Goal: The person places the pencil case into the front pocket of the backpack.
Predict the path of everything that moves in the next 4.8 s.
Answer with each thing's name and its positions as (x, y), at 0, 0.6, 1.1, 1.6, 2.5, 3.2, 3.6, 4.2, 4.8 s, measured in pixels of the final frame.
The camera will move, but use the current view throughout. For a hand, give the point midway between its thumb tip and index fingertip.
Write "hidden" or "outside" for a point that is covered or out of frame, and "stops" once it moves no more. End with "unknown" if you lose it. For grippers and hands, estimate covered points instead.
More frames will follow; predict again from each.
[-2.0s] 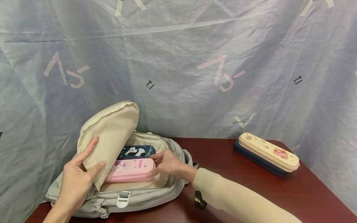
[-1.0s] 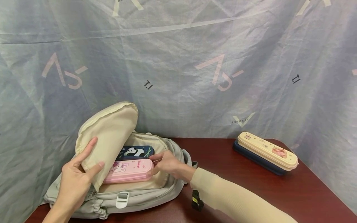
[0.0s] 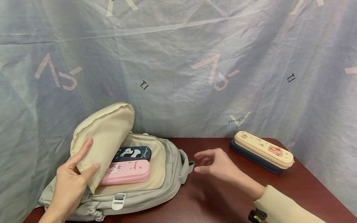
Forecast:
right hand: (195, 163) (228, 164) (252, 162) (271, 159) (284, 155) stops

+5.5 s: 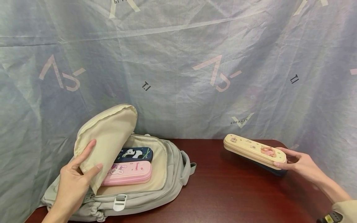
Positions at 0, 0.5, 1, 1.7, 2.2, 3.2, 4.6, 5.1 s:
cream yellow cartoon pencil case: (255, 151) (246, 152) (235, 152) (223, 151) (214, 151) (195, 150) (160, 149) (152, 148)
right hand: (278, 156) (268, 156) (256, 154) (244, 153) (234, 152) (214, 151) (179, 148) (171, 146)

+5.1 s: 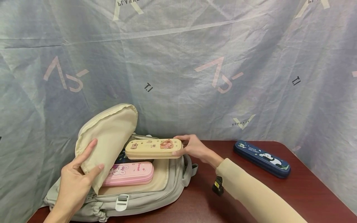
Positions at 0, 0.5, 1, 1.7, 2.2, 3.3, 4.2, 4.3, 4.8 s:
cream yellow cartoon pencil case: (154, 149) (148, 149) (145, 149) (142, 149) (139, 149) (135, 149) stops
right hand: (173, 147) (167, 147) (164, 146) (160, 147) (155, 147) (147, 147) (142, 148) (142, 148) (145, 147)

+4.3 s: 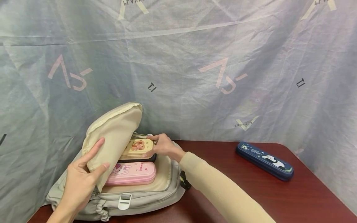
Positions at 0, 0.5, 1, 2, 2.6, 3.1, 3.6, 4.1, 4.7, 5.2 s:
right hand: (145, 147) (148, 147) (148, 147) (173, 142) (210, 153) (244, 158) (262, 161) (275, 163) (283, 165) (286, 167)

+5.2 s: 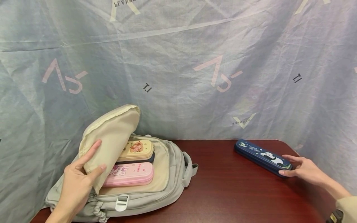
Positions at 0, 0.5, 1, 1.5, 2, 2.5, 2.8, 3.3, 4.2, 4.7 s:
navy blue panda pencil case: (263, 158) (263, 158) (258, 161) (257, 162) (253, 163) (250, 164) (248, 163) (246, 163) (240, 164) (234, 162)
right hand: (283, 163) (283, 163) (278, 166) (279, 165) (276, 166) (272, 165) (267, 165) (269, 165) (262, 164) (258, 162)

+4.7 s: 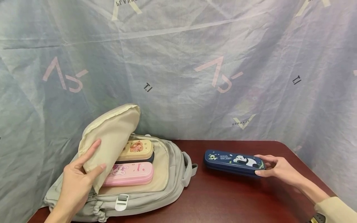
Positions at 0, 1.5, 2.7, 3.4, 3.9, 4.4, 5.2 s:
navy blue panda pencil case: (234, 163) (207, 158) (183, 160) (169, 163) (159, 163) (152, 164) (141, 165)
right hand: (257, 163) (231, 156) (207, 159) (193, 161) (183, 160) (177, 160) (165, 160)

